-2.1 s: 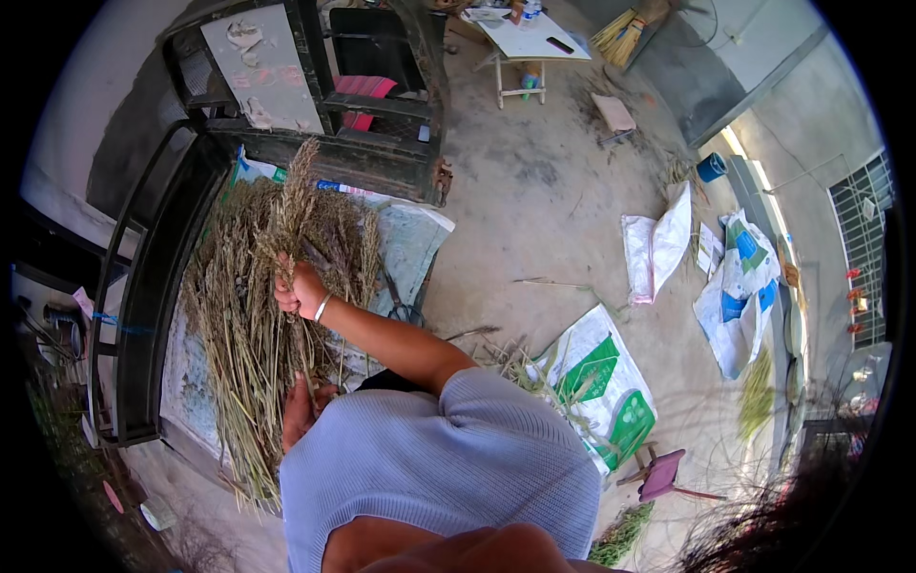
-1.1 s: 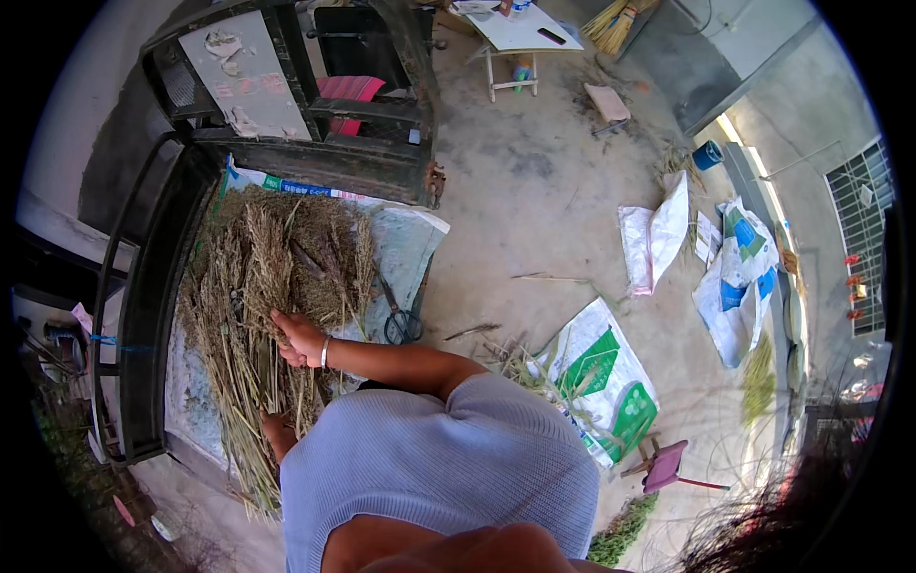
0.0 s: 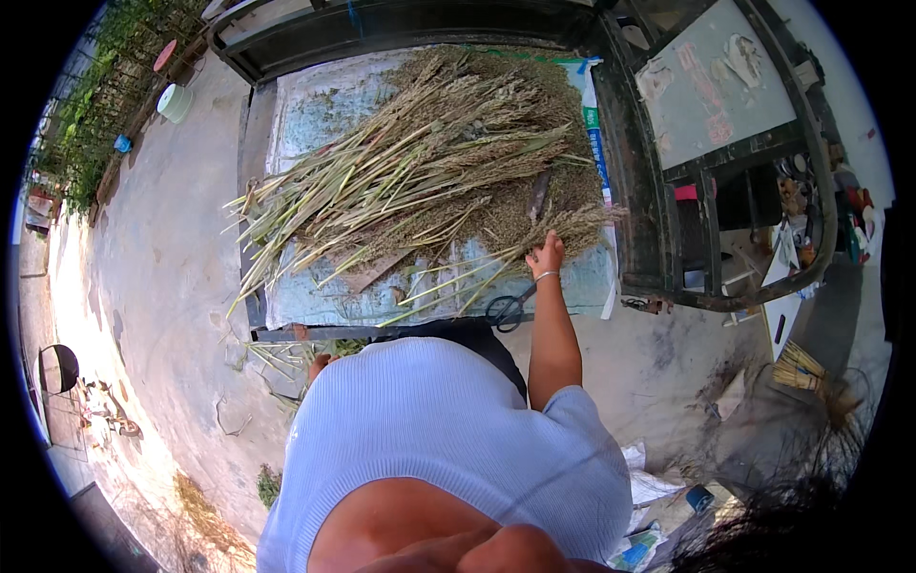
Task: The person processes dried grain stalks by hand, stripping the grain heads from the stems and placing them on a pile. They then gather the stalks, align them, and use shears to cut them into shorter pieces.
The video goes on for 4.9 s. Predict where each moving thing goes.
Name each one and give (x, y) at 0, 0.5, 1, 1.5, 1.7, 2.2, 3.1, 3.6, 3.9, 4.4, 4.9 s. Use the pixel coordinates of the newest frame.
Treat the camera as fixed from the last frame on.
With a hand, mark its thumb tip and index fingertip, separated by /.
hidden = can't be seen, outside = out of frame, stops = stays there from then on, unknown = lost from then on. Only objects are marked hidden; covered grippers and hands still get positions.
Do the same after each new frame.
bunch of sorghum heads: (561, 231) (573, 263) (573, 263) hidden hidden hidden hidden hidden hidden hidden hidden
long bent reddish stalk: hidden hidden hidden hidden hidden hidden (681, 491) (682, 491) (728, 458) (732, 449) (723, 471)
left hand: (332, 358)/(330, 361) (378, 297)/(370, 298) (573, 329)/(564, 326) (659, 391)/(654, 387) (693, 407)/(689, 401) (726, 442)/(723, 438) (735, 453)/(732, 454) (711, 469)/(710, 468) (722, 466)/(716, 469) (724, 453)/(723, 458) (725, 464)/(725, 462)
right hand: (552, 230)/(551, 235) (524, 420)/(516, 428) (574, 456)/(565, 457) (585, 471)/(581, 474) (629, 490)/(625, 491) (655, 487)/(650, 490) (683, 477)/(681, 477) (685, 476)/(685, 474) (717, 467)/(716, 468) (720, 479)/(720, 481) (712, 450)/(710, 450)

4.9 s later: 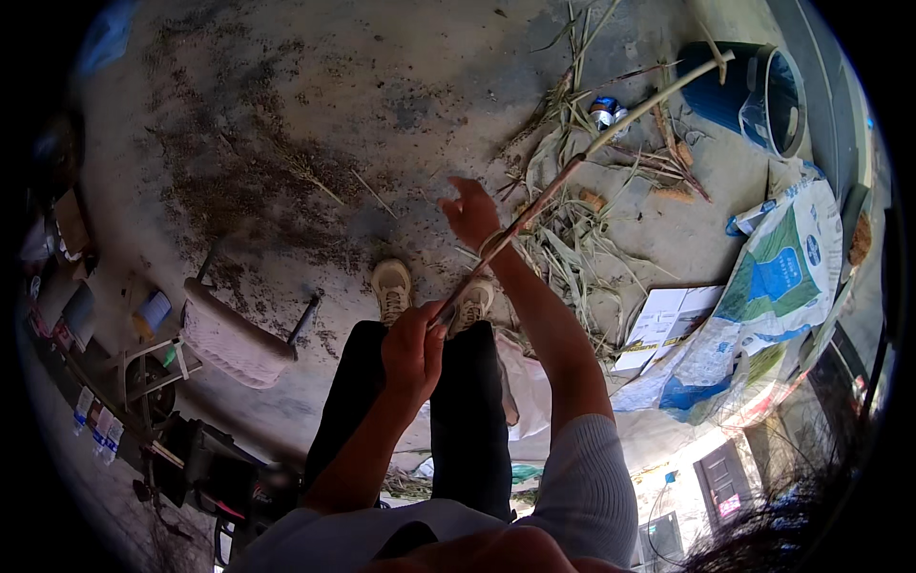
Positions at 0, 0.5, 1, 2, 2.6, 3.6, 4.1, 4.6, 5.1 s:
long bent reddish stalk: (558, 179) (618, 253) (521, 180) (290, 160) (286, 208) (211, 213) (181, 237) (564, 202) hidden
long stalk with tangled dry leaves: (541, 117) (589, 154) (495, 267) (354, 261) (415, 258) (256, 250) (227, 249) (625, 269) hidden
left hand: (444, 326)/(438, 310) (489, 340)/(490, 321) (457, 292)/(454, 303) (371, 300)/(383, 324) (356, 295)/(372, 318) (300, 284)/(325, 291) (282, 287)/(313, 299) (509, 360)/(525, 319) (484, 345)/(477, 322)
right hand: (442, 205)/(454, 179) (521, 197)/(526, 192) (455, 377)/(453, 391) (423, 431)/(431, 441) (488, 488)/(492, 497) (418, 362)/(425, 358) (508, 363)/(510, 362) (548, 289)/(542, 287) (554, 244)/(565, 236)

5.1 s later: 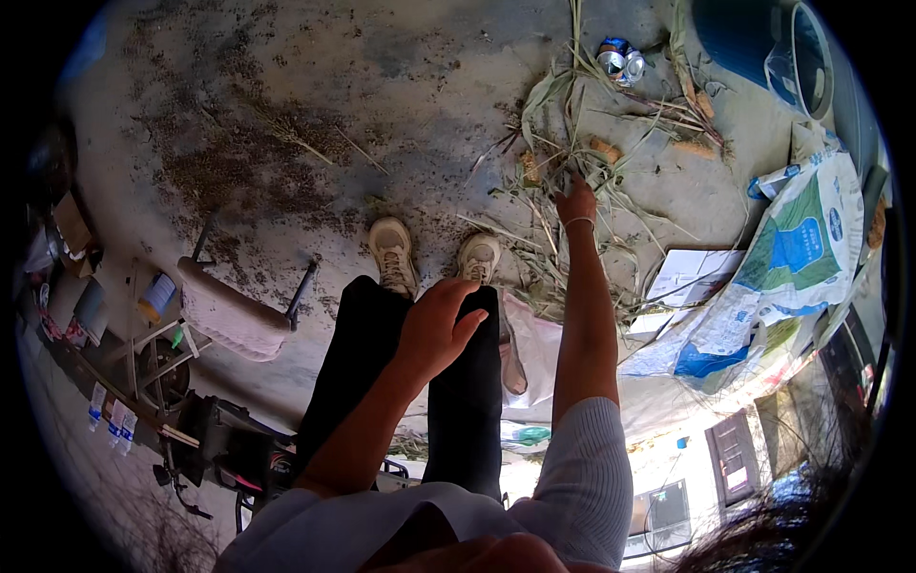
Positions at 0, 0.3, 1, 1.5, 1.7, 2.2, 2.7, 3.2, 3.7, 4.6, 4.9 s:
heap of dry green leaves: (570, 222) (594, 261) (507, 287) stops
small sorghum head on thin stem: hidden hidden hidden (523, 164) (516, 120) (376, 197) (364, 221) (325, 252) (329, 243) (292, 202) (300, 240)
left hand: (481, 312)/(473, 285) (479, 306)/(476, 285) (399, 288)/(396, 270) (380, 284)/(380, 272) (395, 280)/(397, 268) (381, 277)/(397, 279) (368, 281)/(384, 297) (333, 289)/(345, 287) (331, 281)/(339, 288) (326, 285)/(326, 278) (317, 281)/(337, 283)
right hand: (561, 195)/(573, 187) (624, 265)/(628, 271) (364, 114)/(363, 105) (547, 158)/(554, 157) (512, 140)/(517, 140) (366, 171)/(351, 177) (348, 162)/(357, 186) (293, 233)/(327, 232) (306, 199)/(312, 215) (286, 211)/(296, 228) (283, 248)/(294, 265)

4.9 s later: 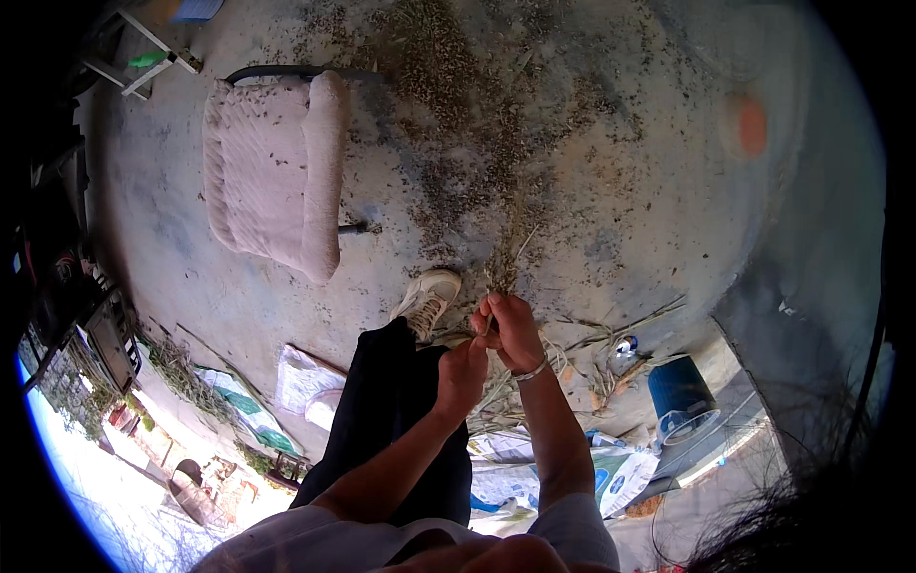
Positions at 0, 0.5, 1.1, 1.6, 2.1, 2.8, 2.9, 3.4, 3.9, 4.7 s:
small sorghum head on thin stem: (495, 294) (497, 279) (537, 344) hidden hidden hidden hidden hidden hidden hidden
left hand: (482, 338)/(489, 352) (478, 352)/(479, 380) (522, 385)/(511, 402) (475, 476)/(467, 461) (278, 465)/(284, 472) (200, 454)/(205, 455) (218, 457)/(223, 459) (180, 442)/(183, 440) (160, 416)/(162, 413) (129, 420)/(132, 420)
right hand: (494, 292)/(484, 311) (528, 172)/(515, 181) (563, 283)/(556, 297) (562, 421)/(562, 412) (528, 497)/(522, 502) (121, 334)/(127, 340) (110, 308)/(115, 314) (84, 310)/(86, 310) (86, 345)/(88, 345) (88, 344)/(85, 340)

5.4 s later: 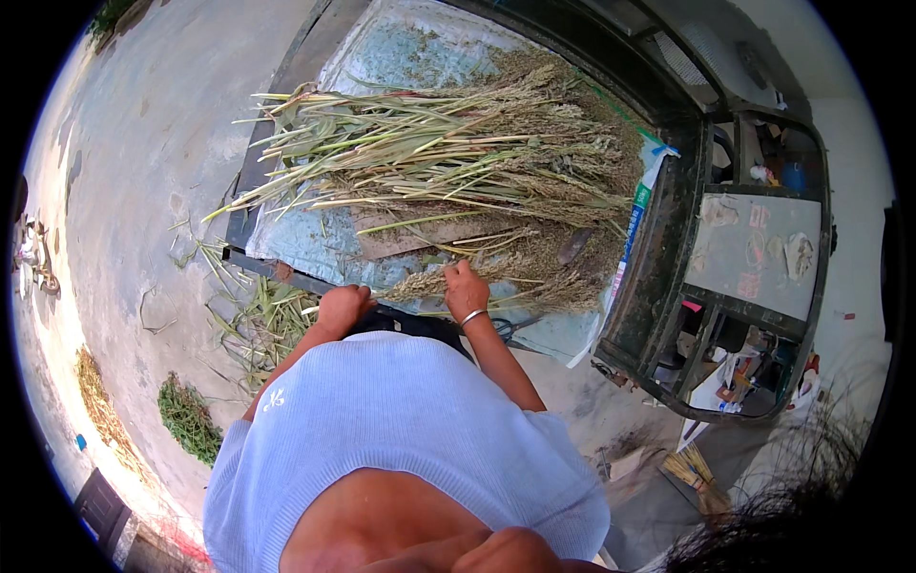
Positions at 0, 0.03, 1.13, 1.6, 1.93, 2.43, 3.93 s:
sorghum stalk with grain head: (408, 289) (413, 290) (495, 222) (509, 243) (496, 234) (520, 238) (552, 273)
slender sorghum stalk with grain head: (504, 246) (504, 246) (530, 244) (524, 246) (508, 237) (524, 241) (554, 278)
left hand: (374, 307)/(361, 302) (377, 310)/(364, 304) (455, 275)/(460, 271) (470, 284)/(468, 286) (461, 276)/(454, 281) (451, 311)/(438, 302) (336, 285)/(328, 272)
right hand: (453, 282)/(450, 276) (455, 284)/(452, 276) (487, 271)/(486, 270) (479, 271)/(472, 256) (464, 282)/(459, 275) (493, 246)/(483, 259) (552, 266)/(534, 269)

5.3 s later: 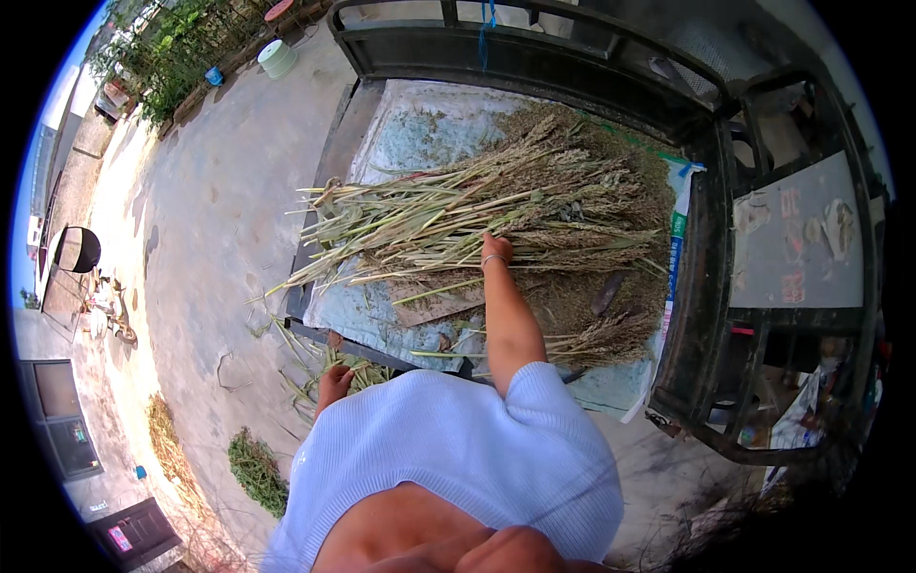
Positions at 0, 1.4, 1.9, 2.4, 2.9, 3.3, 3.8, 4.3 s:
leafy sorghum stalks: (508, 236) (500, 235) (530, 238) (519, 240) (506, 243) (485, 251) (482, 251) (486, 261)
left hand: (351, 375)/(347, 373) (445, 321)/(441, 326) (403, 358)/(393, 349) (390, 381)/(388, 377) (403, 372)/(393, 349) (429, 304)/(429, 309) (418, 289)/(418, 303) (390, 283)/(391, 295)
right hand: (484, 234)/(486, 245) (464, 293)/(467, 303) (542, 232)/(537, 239) (508, 238)/(513, 239) (493, 245)/(501, 246) (482, 248)/(487, 253) (477, 255)/(480, 261) (487, 260)/(489, 271)

